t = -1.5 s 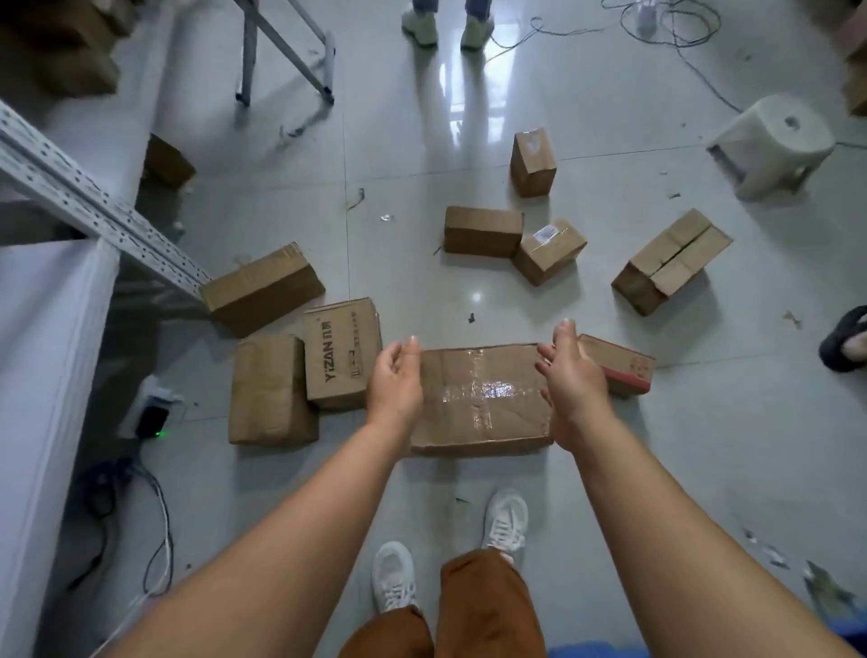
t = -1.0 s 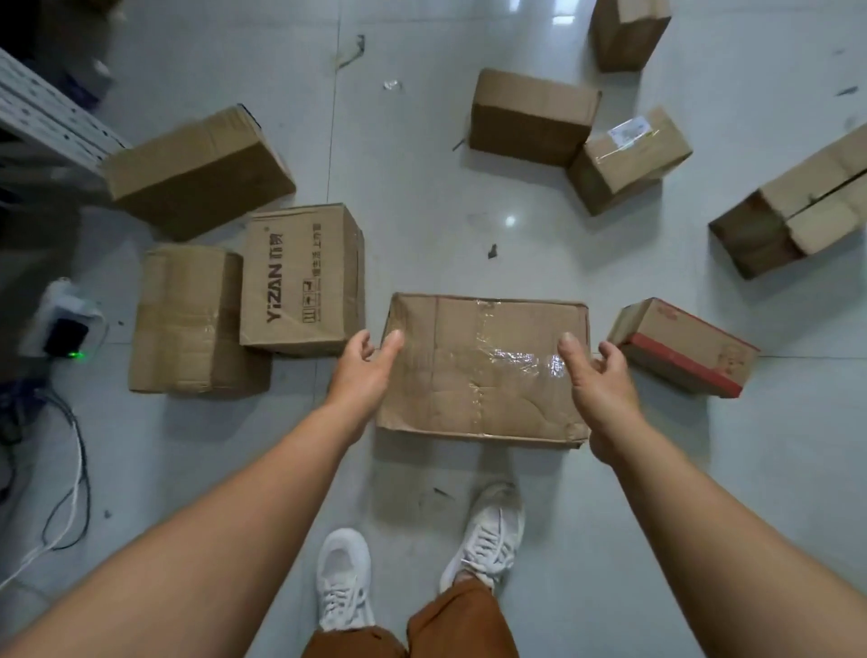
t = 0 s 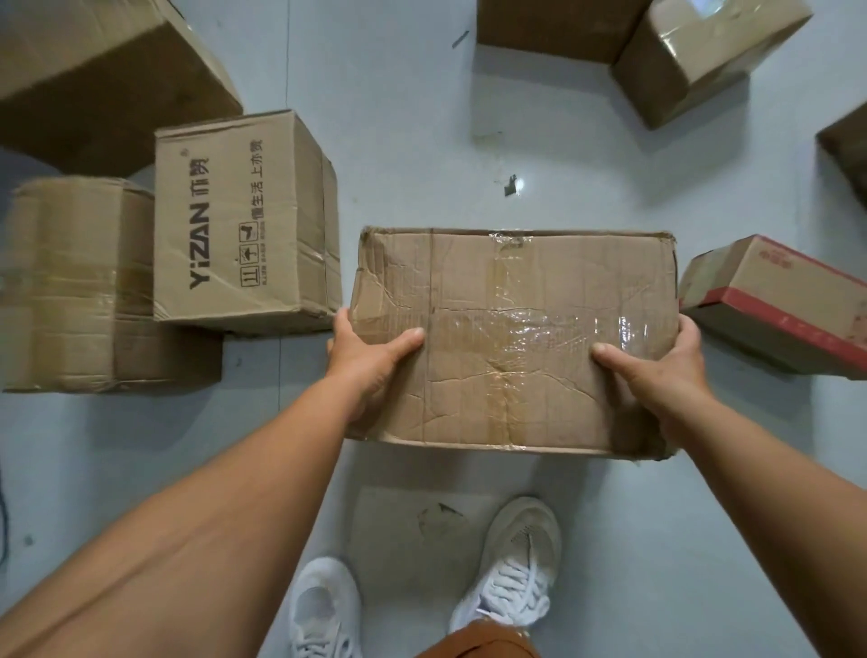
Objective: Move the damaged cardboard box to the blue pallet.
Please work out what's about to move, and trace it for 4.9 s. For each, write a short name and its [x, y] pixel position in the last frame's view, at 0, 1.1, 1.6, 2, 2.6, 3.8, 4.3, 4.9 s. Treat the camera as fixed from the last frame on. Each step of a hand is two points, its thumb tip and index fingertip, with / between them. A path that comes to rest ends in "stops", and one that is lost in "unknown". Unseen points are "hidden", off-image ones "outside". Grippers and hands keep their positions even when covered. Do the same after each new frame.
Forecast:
damaged taped cardboard box: [512, 339] outside hidden hidden hidden outside outside outside

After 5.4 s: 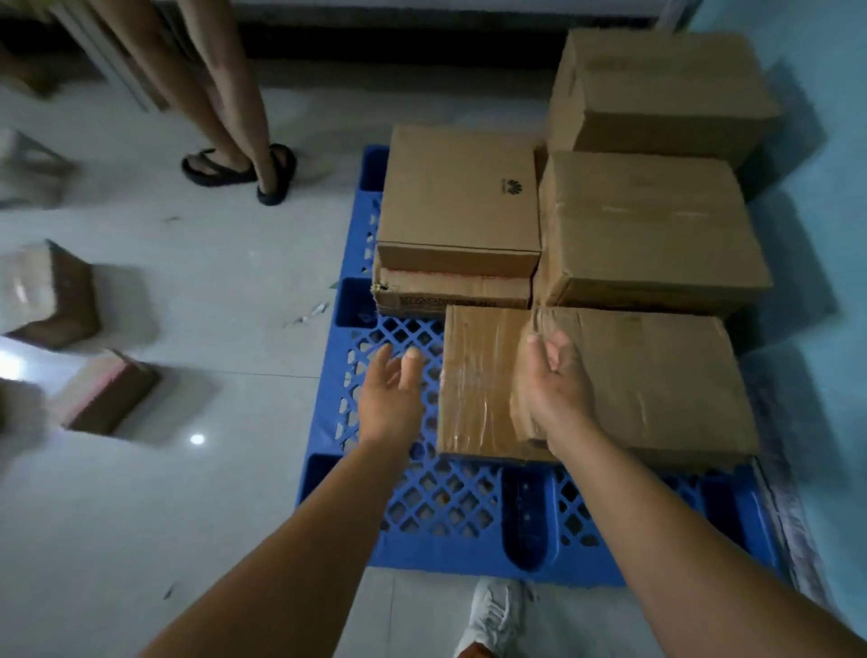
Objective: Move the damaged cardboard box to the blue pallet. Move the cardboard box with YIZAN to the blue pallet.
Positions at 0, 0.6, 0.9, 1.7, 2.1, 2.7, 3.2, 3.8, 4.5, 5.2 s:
left hand: [410, 347]/[387, 340] outside outside outside outside outside outside outside outside outside
right hand: [535, 327]/[558, 319] outside outside outside outside outside outside outside outside outside

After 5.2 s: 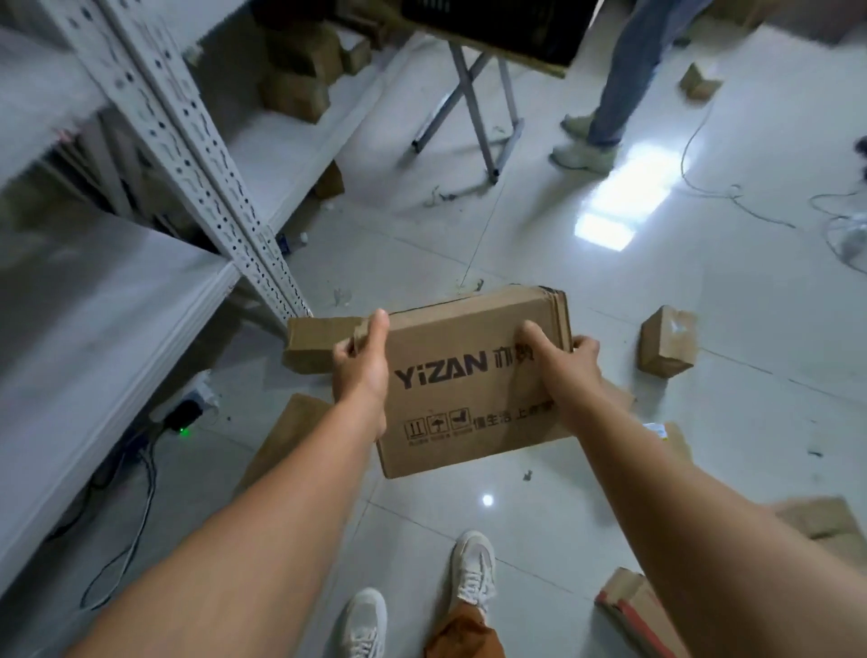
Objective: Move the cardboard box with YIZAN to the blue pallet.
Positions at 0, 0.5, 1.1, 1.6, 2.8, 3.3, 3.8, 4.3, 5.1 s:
YIZAN cardboard box: [470, 381] [568, 408] outside outside hidden hidden hidden outside outside
left hand: [377, 309]/[368, 340] [494, 301]/[478, 315] outside/[866, 598] outside unknown
right hand: [525, 325]/[562, 338] [781, 366]/[716, 407] outside unknown

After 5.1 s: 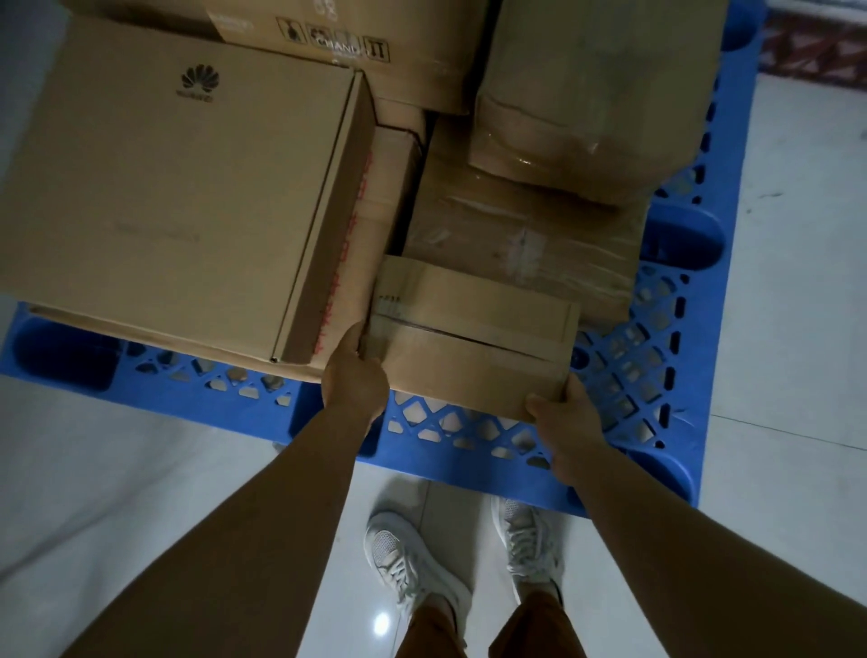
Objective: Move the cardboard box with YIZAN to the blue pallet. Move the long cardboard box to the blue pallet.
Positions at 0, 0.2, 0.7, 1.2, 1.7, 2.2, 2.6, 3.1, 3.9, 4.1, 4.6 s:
YIZAN cardboard box: [469, 339] [469, 344] [486, 418] stops
left hand: [365, 352]/[359, 318] [382, 343]/[355, 320] [266, 385]/[259, 368] unknown
right hand: [530, 401]/[542, 370] [536, 372]/[562, 355] [521, 313]/[546, 271] unknown

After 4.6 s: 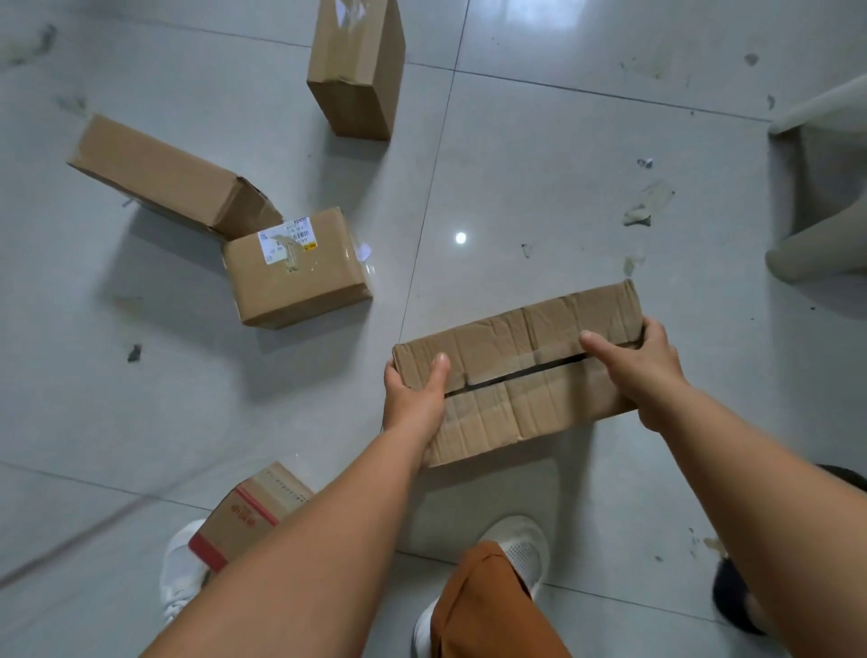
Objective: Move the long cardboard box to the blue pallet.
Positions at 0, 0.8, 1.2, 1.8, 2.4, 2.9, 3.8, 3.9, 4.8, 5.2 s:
long cardboard box with center seam: [518, 374] [402, 375] outside hidden hidden hidden hidden hidden hidden outside
left hand: [443, 350]/[396, 355] outside/[45, 231] unknown
right hand: [579, 328]/[629, 317] outside/[798, 390] unknown

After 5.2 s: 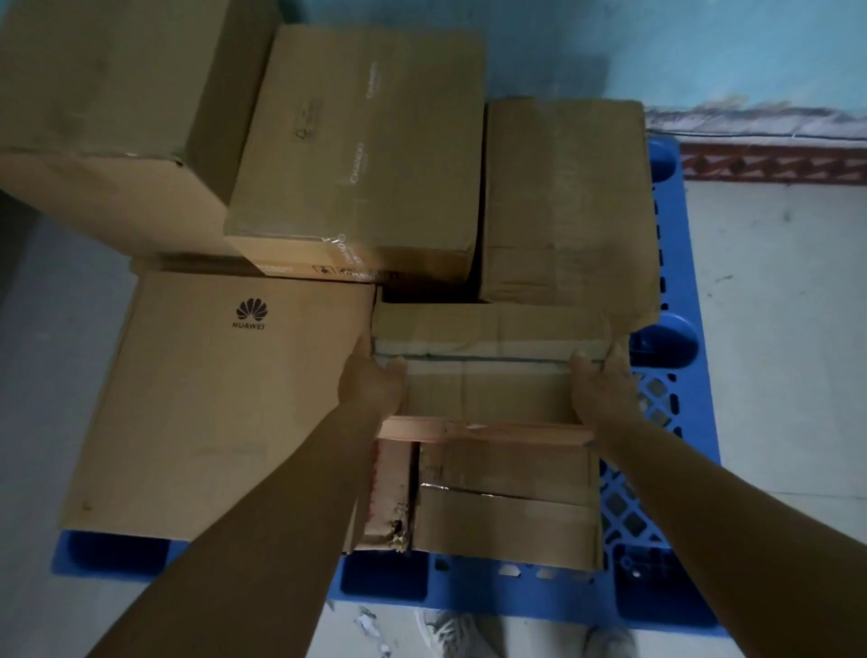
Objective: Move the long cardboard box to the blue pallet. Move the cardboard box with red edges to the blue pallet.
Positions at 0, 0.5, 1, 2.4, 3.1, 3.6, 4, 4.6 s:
right hand: [576, 345]/[611, 342] [573, 343]/[604, 330] [566, 360]/[600, 356] unknown

